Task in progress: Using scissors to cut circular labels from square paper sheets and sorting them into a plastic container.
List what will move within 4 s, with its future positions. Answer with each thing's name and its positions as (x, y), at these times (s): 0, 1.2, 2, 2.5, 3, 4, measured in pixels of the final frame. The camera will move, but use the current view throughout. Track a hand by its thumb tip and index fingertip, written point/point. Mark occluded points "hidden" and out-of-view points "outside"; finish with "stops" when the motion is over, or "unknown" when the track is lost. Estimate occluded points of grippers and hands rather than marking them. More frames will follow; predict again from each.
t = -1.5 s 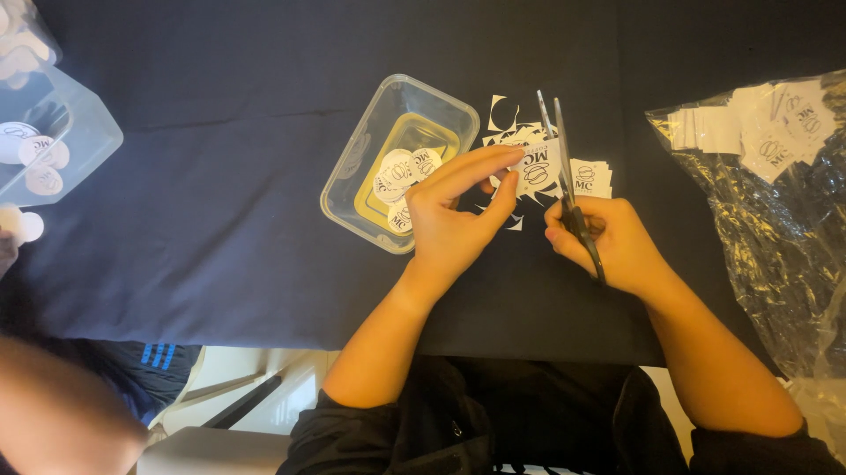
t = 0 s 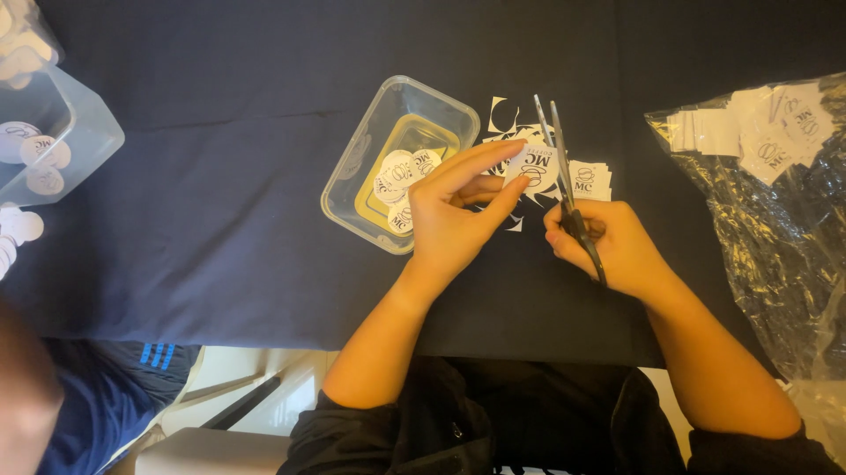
left hand: (523, 180)/(514, 146) (527, 182)/(517, 148) (526, 177)/(521, 152) (526, 179)/(522, 152) (520, 174)/(517, 151) (524, 179)/(527, 162)

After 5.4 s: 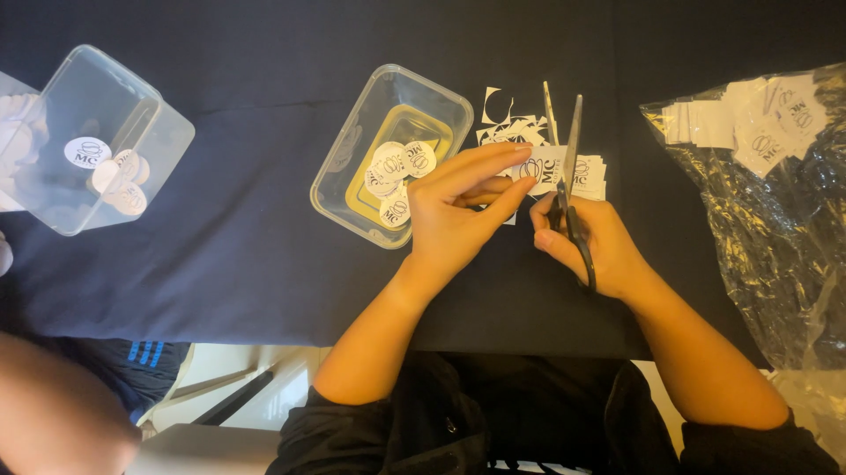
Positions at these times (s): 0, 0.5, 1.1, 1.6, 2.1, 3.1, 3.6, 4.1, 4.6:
white paper label with MC logo: (539, 169) (533, 168) (528, 167) (532, 171) (530, 170) (526, 176) (523, 175) (530, 154) (533, 164)

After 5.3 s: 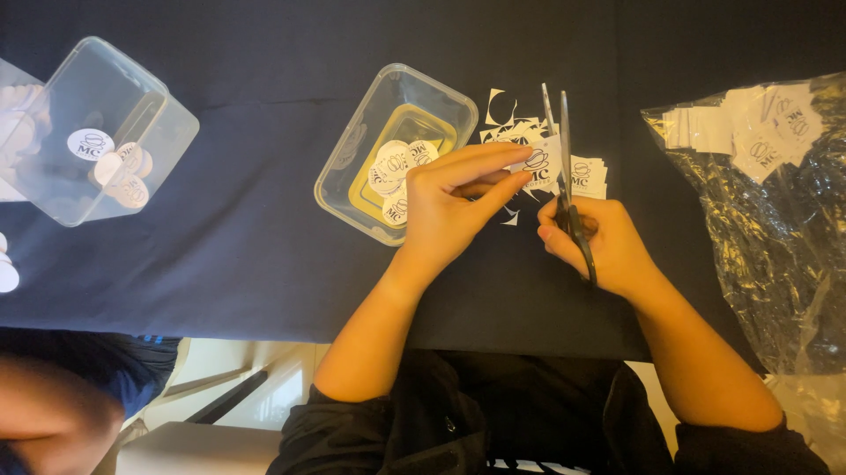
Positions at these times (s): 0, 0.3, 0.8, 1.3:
right hand: (540, 230)/(540, 231) (539, 230)/(541, 228) (538, 232)/(539, 230) (539, 233)/(554, 242)

